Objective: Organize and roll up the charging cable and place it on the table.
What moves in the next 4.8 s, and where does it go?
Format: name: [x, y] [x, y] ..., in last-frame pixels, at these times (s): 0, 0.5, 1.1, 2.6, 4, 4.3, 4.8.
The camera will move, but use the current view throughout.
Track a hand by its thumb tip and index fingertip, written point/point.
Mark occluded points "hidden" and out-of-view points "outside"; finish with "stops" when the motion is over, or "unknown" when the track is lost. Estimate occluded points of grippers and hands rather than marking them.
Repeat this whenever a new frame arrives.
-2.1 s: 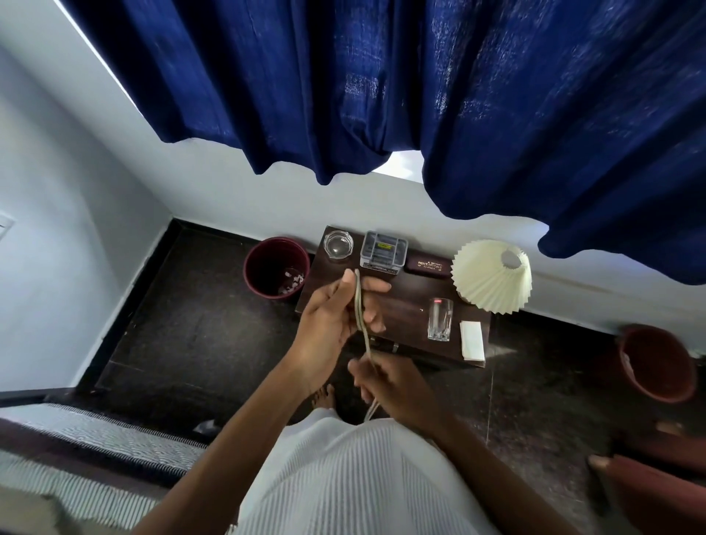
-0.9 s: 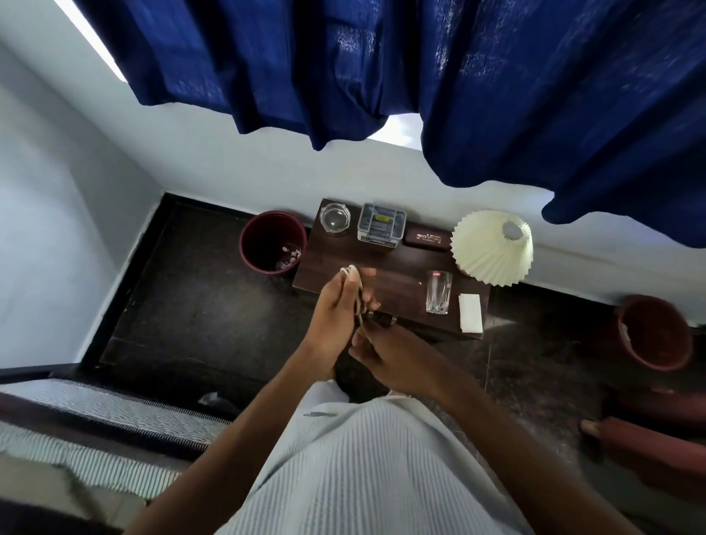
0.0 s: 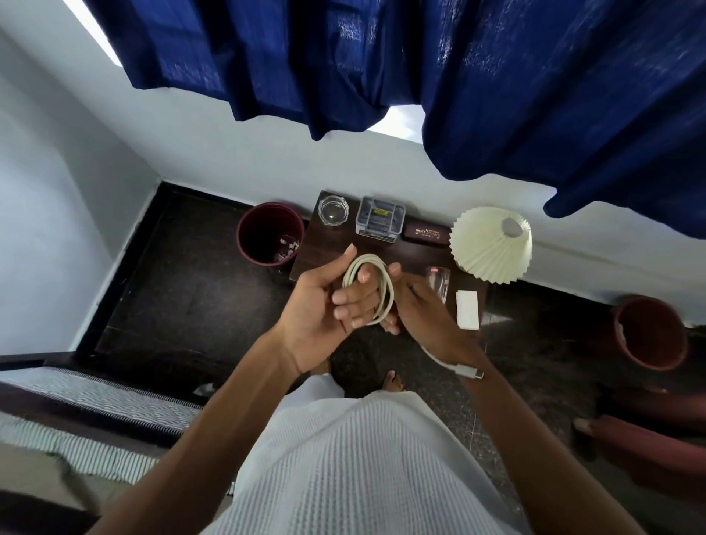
white charging cable: [368, 289] [343, 266] [329, 311] [291, 299] [396, 275] [410, 259] [415, 250]
left hand: [358, 248]/[365, 280] [354, 267]/[364, 282] [322, 261]/[326, 333] [309, 278]/[306, 288] [387, 268]/[392, 272] [403, 262]/[406, 259] [405, 255]/[400, 250]
right hand: [386, 262]/[376, 310] [346, 323]/[349, 334] [332, 276]/[324, 278] [308, 288]/[302, 284] [397, 272]/[401, 267] [414, 259]/[413, 252] [419, 255]/[426, 253]

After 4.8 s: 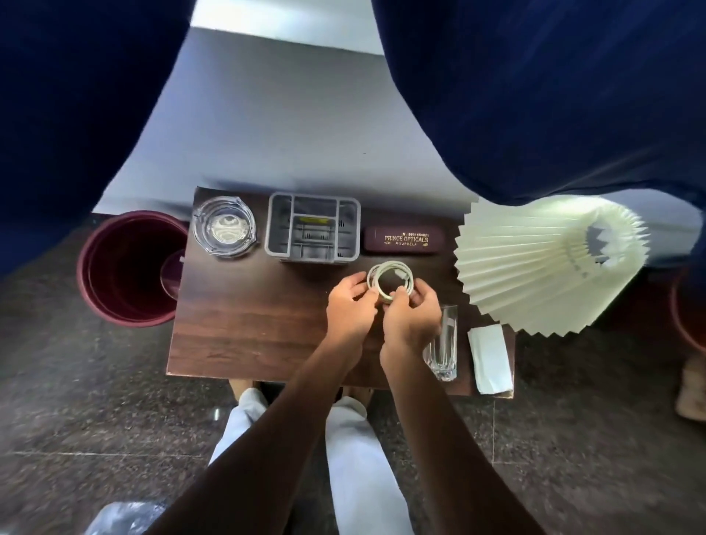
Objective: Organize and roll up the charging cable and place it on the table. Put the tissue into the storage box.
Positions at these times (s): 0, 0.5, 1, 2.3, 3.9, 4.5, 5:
folded white tissue: [490, 359] [490, 359] [490, 359] [483, 362] [358, 226] [352, 221] [352, 221]
left hand: [374, 292]/[363, 277] [379, 280]/[377, 264] [383, 280]/[383, 287] [448, 364]/[464, 359] [334, 222]/[360, 234] [310, 224]/[338, 235] [394, 319]/[402, 311]
right hand: [399, 291]/[410, 281] [395, 286]/[406, 283] [385, 294]/[393, 283] [476, 370]/[512, 342] [348, 220]/[350, 218] unknown

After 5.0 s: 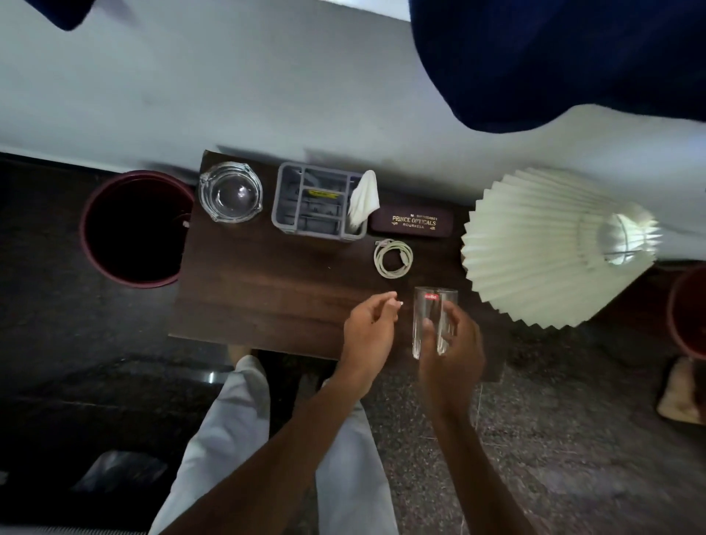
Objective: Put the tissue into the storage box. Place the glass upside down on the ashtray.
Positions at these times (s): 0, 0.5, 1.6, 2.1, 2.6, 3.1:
clear drinking glass: [434, 321] [431, 319] [252, 220] [224, 167] [226, 178] [226, 183]
left hand: [396, 300]/[404, 293] [422, 311]/[417, 301] [192, 207]/[222, 212] [176, 160]/[194, 163] [182, 166]/[194, 168] [183, 170]/[193, 171]
right hand: [432, 321]/[445, 302] [417, 322]/[446, 304] [211, 249]/[266, 190] [196, 192]/[217, 144] [194, 198]/[223, 152] [197, 202]/[227, 159]

